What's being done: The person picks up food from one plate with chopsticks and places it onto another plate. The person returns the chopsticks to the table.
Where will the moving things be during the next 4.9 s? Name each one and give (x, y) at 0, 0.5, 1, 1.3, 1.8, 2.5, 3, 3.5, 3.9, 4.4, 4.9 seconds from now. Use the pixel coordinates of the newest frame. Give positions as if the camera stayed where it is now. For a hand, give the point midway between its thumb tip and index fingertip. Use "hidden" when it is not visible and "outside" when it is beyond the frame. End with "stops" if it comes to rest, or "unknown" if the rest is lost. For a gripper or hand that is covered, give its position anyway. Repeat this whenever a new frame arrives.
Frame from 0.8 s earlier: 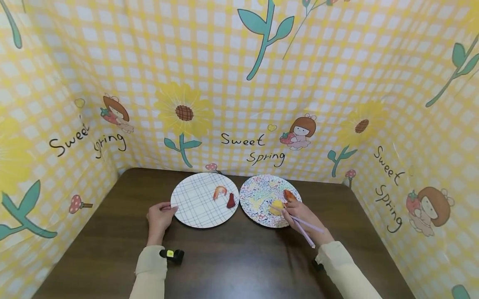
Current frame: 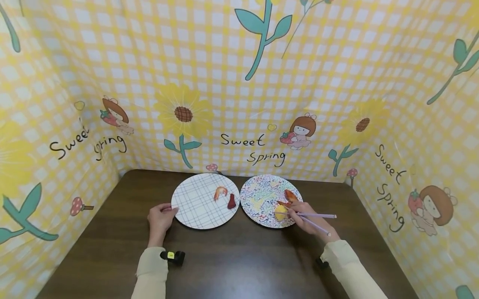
pair of purple chopsticks: (305, 217) (303, 215) (298, 215) (295, 222) (290, 222) (289, 226) (289, 226) (286, 223) (282, 222) (273, 219) (260, 219)
yellow corn piece: (281, 213) (281, 213) (276, 207) (278, 206) (277, 203) (276, 203) (274, 199) (269, 197) (264, 196) (254, 192) (241, 195)
right hand: (280, 212) (279, 212) (274, 209) (273, 214) (273, 215) (272, 214) (270, 211) (267, 209) (263, 208) (253, 206) (240, 208)

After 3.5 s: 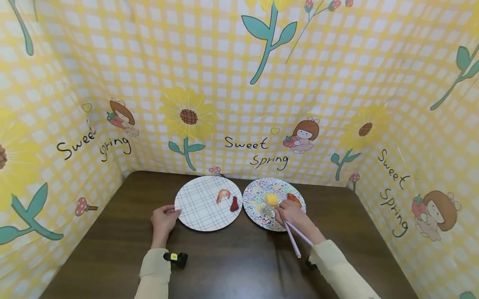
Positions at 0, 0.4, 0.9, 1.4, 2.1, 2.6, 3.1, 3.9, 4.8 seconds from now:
pair of purple chopsticks: (288, 226) (285, 225) (276, 222) (262, 221) (245, 222) (238, 222) (240, 221) (277, 217) (318, 216)
yellow corn piece: (272, 199) (267, 199) (257, 195) (244, 197) (228, 201) (226, 206) stops
right hand: (269, 212) (265, 211) (256, 209) (243, 211) (228, 213) (224, 217) (223, 217) (258, 212) (297, 212)

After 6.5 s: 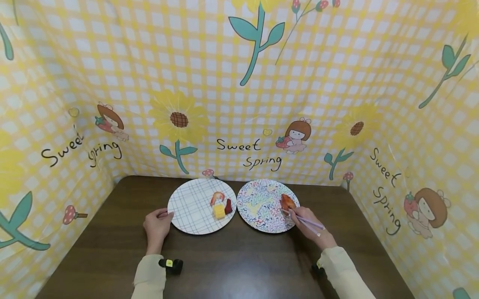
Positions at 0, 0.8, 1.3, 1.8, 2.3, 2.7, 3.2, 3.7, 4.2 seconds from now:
pair of purple chopsticks: (302, 219) (300, 220) (299, 220) (296, 221) (296, 227) (292, 226) (286, 224) (275, 222) (262, 219)
pointed chicken wing: (287, 210) (288, 210) (284, 208) (284, 207) (278, 202) (273, 198) (262, 195) (251, 194) (236, 193)
right hand: (282, 214) (279, 211) (278, 210) (278, 212) (271, 211) (271, 209) (260, 204) (249, 204) (237, 205)

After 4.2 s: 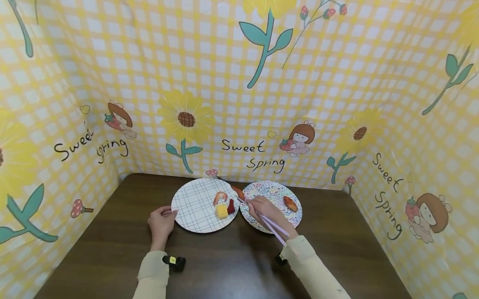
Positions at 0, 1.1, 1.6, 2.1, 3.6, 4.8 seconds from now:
pair of purple chopsticks: (264, 219) (235, 228) hidden hidden (292, 222) (318, 213)
pointed chicken wing: (239, 193) (211, 210) hidden hidden (208, 218) (208, 218)
right hand: (240, 205) (213, 217) unknown

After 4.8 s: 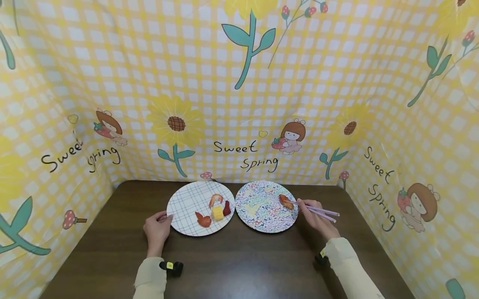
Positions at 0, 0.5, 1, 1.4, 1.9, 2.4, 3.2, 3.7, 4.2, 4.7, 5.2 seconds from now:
pair of purple chopsticks: (313, 209) (308, 207) (300, 207) (299, 207) (297, 206) (297, 205) (299, 206) (296, 208) (292, 214) (289, 216) (288, 216)
oval roasted chicken piece: (286, 202) (285, 203) (283, 201) (282, 202) (280, 199) (283, 202) (283, 203) (280, 204) (276, 199) (273, 199) (271, 198)
right hand: (289, 205) (286, 206) (280, 206) (281, 206) (277, 204) (277, 204) (278, 203) (278, 207) (273, 207) stops

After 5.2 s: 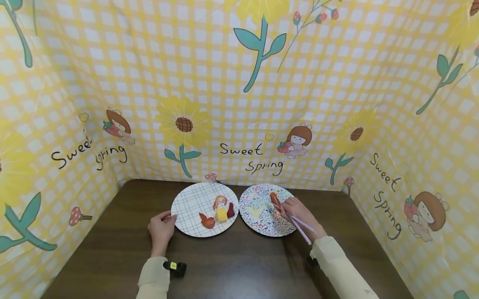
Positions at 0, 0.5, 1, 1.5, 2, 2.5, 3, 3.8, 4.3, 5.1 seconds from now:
pair of purple chopsticks: (293, 220) (288, 220) (285, 218) (277, 215) (265, 215) (252, 212) (234, 210) (223, 201) (224, 200) (246, 201)
oval roasted chicken piece: (275, 201) (271, 199) (267, 197) (256, 195) (245, 194) (232, 195) (217, 196) (206, 203) stops
right hand: (275, 210) (270, 207) (267, 205) (257, 204) (246, 204) (231, 203) (215, 203) (206, 202) (206, 203) (220, 194)

